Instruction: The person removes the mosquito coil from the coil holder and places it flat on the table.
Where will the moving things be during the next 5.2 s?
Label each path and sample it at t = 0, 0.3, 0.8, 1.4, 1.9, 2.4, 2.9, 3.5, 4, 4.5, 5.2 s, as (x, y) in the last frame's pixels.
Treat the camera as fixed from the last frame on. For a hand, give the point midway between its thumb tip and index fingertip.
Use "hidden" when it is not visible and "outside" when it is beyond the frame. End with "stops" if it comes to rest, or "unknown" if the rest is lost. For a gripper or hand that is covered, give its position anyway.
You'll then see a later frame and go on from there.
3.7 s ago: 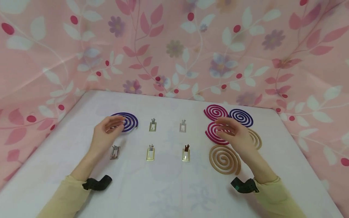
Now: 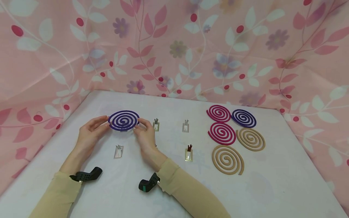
purple spiral mosquito coil: (124, 121) (123, 120) (125, 119) (126, 118) (130, 117) (135, 118) (139, 118) (150, 117) (156, 110) (161, 111) (173, 120)
left hand: (106, 121) (106, 121) (106, 120) (108, 119) (110, 119) (116, 121) (119, 121) (131, 119) (137, 110) (142, 108) (154, 118)
right hand: (133, 125) (133, 124) (136, 119) (138, 117) (142, 114) (147, 112) (152, 112) (163, 110) (170, 105) (176, 107) (190, 118)

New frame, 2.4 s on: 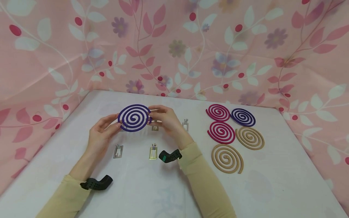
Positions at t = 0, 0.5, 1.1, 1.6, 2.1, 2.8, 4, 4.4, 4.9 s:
purple spiral mosquito coil: (134, 117) (139, 118) (149, 116) (155, 110) (160, 110) (172, 120) (196, 131) (202, 134) (209, 139)
left hand: (115, 120) (119, 120) (131, 118) (136, 110) (141, 107) (154, 117) (181, 128) (188, 132) (195, 137)
right hand: (147, 111) (151, 111) (162, 109) (169, 104) (175, 106) (189, 117) (213, 129) (219, 134) (226, 139)

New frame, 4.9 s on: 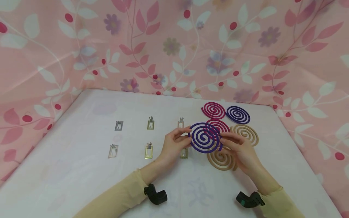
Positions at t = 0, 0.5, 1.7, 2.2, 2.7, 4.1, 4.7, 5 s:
purple spiral mosquito coil: (204, 137) (214, 141) (235, 147) (245, 150) (249, 151) (255, 158) stops
left hand: (190, 136) (200, 138) (222, 143) (233, 145) (237, 148) (243, 154) stops
right hand: (221, 137) (230, 141) (249, 145) (257, 146) (263, 147) (268, 151) stops

